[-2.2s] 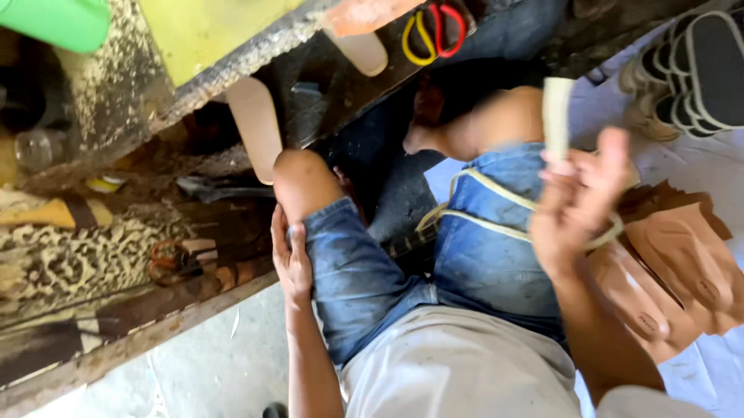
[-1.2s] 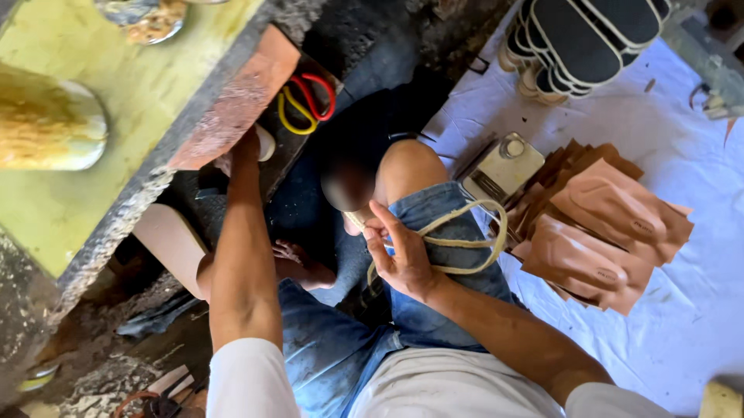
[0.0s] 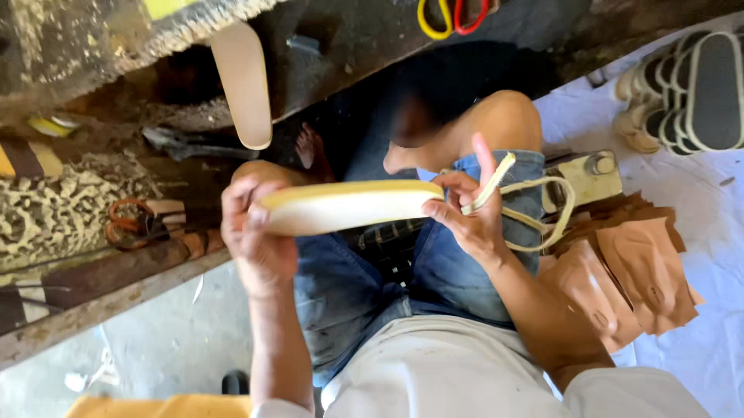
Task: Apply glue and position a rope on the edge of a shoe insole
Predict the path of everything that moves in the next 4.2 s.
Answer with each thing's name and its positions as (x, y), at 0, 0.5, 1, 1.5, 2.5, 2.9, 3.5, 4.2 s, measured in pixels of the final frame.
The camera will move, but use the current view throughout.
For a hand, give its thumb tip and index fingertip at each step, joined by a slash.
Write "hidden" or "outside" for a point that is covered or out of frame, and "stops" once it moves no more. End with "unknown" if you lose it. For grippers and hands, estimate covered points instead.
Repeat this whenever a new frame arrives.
cream shoe insole with yellow edge: (346, 207) (324, 285) (299, 183) (345, 210) (315, 211) (315, 211) (315, 211) (333, 245)
cream braided rope: (537, 209) (477, 194) (534, 235) (579, 268) (355, 269) (363, 284) (405, 226) (460, 197)
left hand: (262, 204)/(253, 179) (297, 300)/(302, 277) (265, 212)/(251, 167) (323, 226)/(302, 199) (336, 252)/(344, 249) (349, 258)/(357, 257) (326, 237)/(285, 213) (272, 279)/(262, 259)
right hand: (425, 204)/(481, 139) (410, 230)/(433, 138) unknown

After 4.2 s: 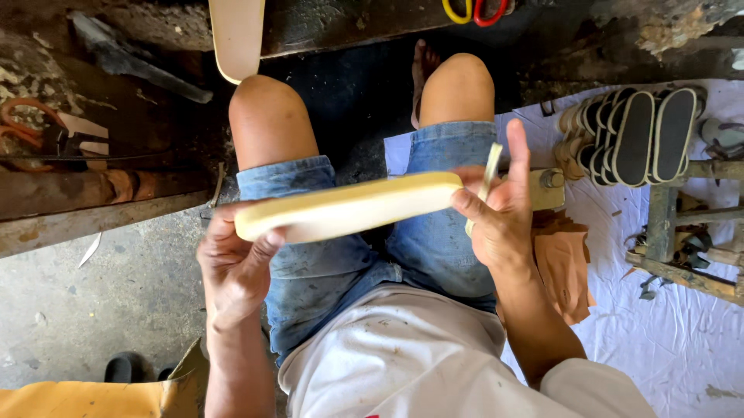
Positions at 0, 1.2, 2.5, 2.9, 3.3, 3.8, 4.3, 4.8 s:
cream shoe insole with yellow edge: (349, 208) (350, 199) (360, 199) stops
cream braided rope: (487, 180) (439, 206) (450, 189) (440, 204) (412, 204) stops
left hand: (271, 235)/(262, 209) (319, 219)/(318, 205) (319, 220)/(318, 204) (324, 215)/(332, 201) (324, 215)/(326, 205) (330, 214)/(328, 206) stops
right hand: (452, 198)/(519, 129) (453, 214)/(465, 172) (458, 194)/(479, 127) (450, 211)/(471, 147) (419, 208)/(431, 153) (422, 209)/(423, 153) stops

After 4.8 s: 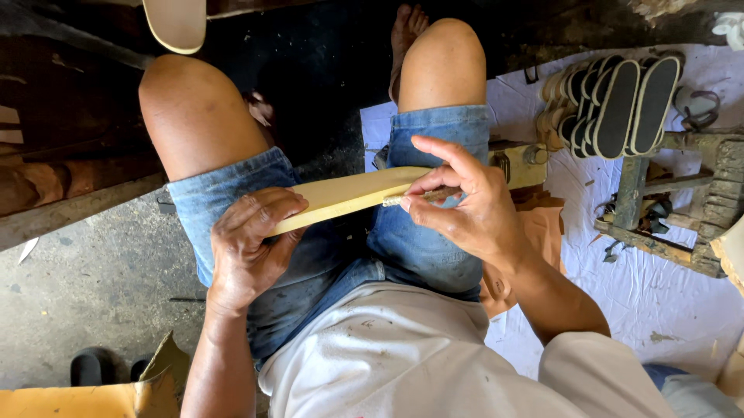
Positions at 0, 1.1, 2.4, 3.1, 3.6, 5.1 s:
cream shoe insole with yellow edge: (344, 194) (346, 187) (350, 185) (366, 183) (311, 174) (394, 184)
cream braided rope: (396, 200) (411, 199) (416, 197) (417, 187) (445, 197) (479, 172)
left hand: (310, 215)/(306, 207) (385, 192)/(369, 185) (391, 193)/(381, 179) (400, 217)/(361, 173) (353, 248)/(322, 192) (382, 191)/(384, 167)
right hand: (407, 210)/(409, 145) (409, 204)/(426, 155) (427, 197)/(444, 161) (408, 200)/(445, 154) (415, 222)/(437, 148) (528, 184)/(571, 159)

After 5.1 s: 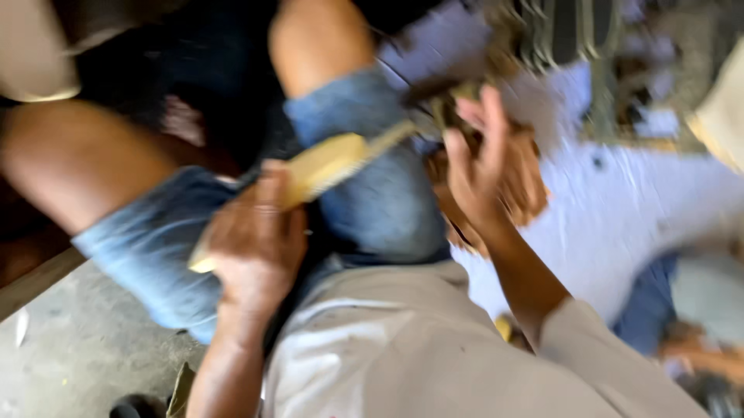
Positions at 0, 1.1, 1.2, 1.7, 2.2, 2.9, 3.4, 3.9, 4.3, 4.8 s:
cream shoe insole with yellow edge: (296, 182) (302, 169) (289, 169) (295, 197) (279, 195) (264, 199) (258, 193) (248, 221) (232, 213) (253, 203)
cream braided rope: (384, 142) (337, 170) (315, 174) (398, 171) (358, 192) (340, 190) (341, 184) (323, 227) (321, 196) (340, 186)
left hand: (289, 193)/(276, 170) (285, 183)/(275, 169) (271, 200)/(267, 187) (352, 178)/(351, 167) (331, 191)/(303, 178) (309, 199)/(306, 208) (299, 183)/(301, 172) (274, 229)/(281, 213) (266, 194)/(278, 189) (289, 208)/(296, 212)
right hand: (456, 130)/(493, 90) (378, 201)/(405, 160) (383, 217)/(419, 179) (392, 175)/(409, 129) (370, 203)/(379, 149) (360, 193)/(370, 146) (377, 197)/(399, 117) (365, 185)/(368, 107) (366, 163)/(375, 88) (365, 197)/(368, 137)

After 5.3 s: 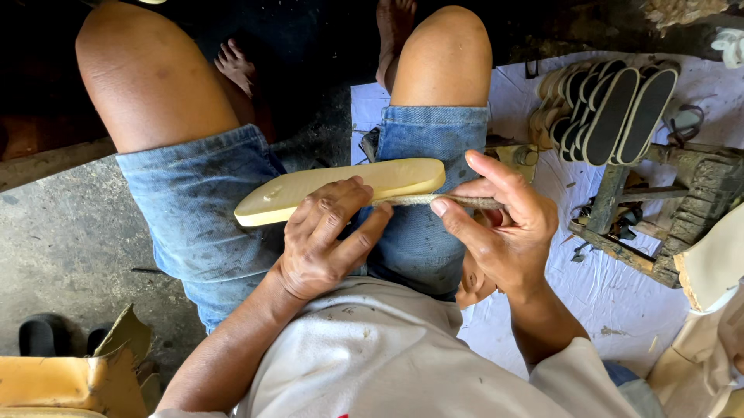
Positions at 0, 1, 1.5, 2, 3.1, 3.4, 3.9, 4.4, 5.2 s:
cream shoe insole with yellow edge: (335, 186) (336, 183) (336, 180) (392, 185) (381, 191) (381, 186) (385, 184) (383, 184) (376, 190)
cream braided rope: (421, 200) (427, 190) (445, 182) (457, 241) (446, 229) (452, 215) (451, 218) (448, 209) (420, 209)
left hand: (379, 221)/(388, 210) (401, 193)/(389, 171) (398, 184)/(389, 170) (417, 222)/(426, 211) (436, 233)/(446, 187) (432, 226)/(444, 185) (432, 219)/(445, 184) (430, 215)/(441, 183) (395, 208)/(413, 185)
right hand: (441, 203)/(469, 158) (432, 189)/(463, 139) (406, 184)/(436, 132) (462, 243)/(527, 211) (453, 245)/(476, 208) (459, 225)/(484, 185) (468, 231)/(488, 198) (457, 210)/(481, 176) (437, 205)/(473, 134)

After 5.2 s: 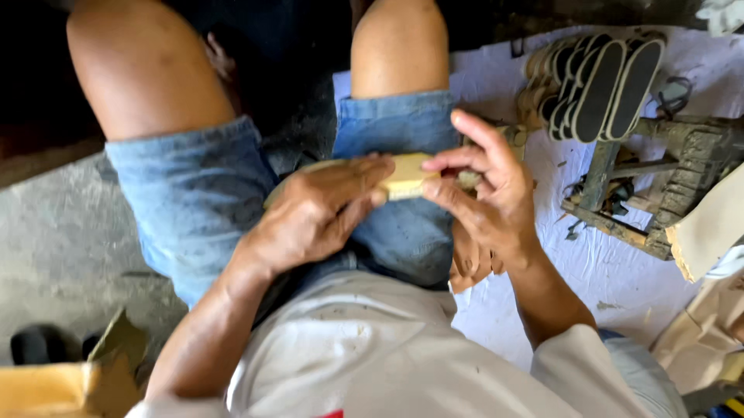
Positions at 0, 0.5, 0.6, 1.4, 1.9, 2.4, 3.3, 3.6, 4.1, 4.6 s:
cream shoe insole with yellow edge: (360, 176) (363, 197) (354, 202) (370, 207) (357, 209) (354, 209) (347, 217) stops
cream braided rope: (407, 193) (426, 228) (433, 237) (427, 258) (408, 276) (398, 252) (387, 268) (377, 267) (375, 267) (354, 94)
left hand: (380, 194)/(397, 169) (400, 225)/(418, 195) (409, 227)/(430, 203) (369, 250)/(409, 224) (388, 279)/(399, 221) (377, 278)/(385, 218) (354, 281)/(359, 237) (347, 281)/(352, 237) (353, 280)/(352, 238) (349, 152)/(318, 81)
right hand: (424, 189)/(458, 113) (439, 227)/(498, 169) (429, 227)/(471, 188) (429, 281)/(458, 213) (415, 299)/(439, 276) (418, 257)/(441, 218) (409, 268)/(439, 229) (402, 261)/(427, 218) (397, 256)/(411, 206) (379, 148)/(391, 71)

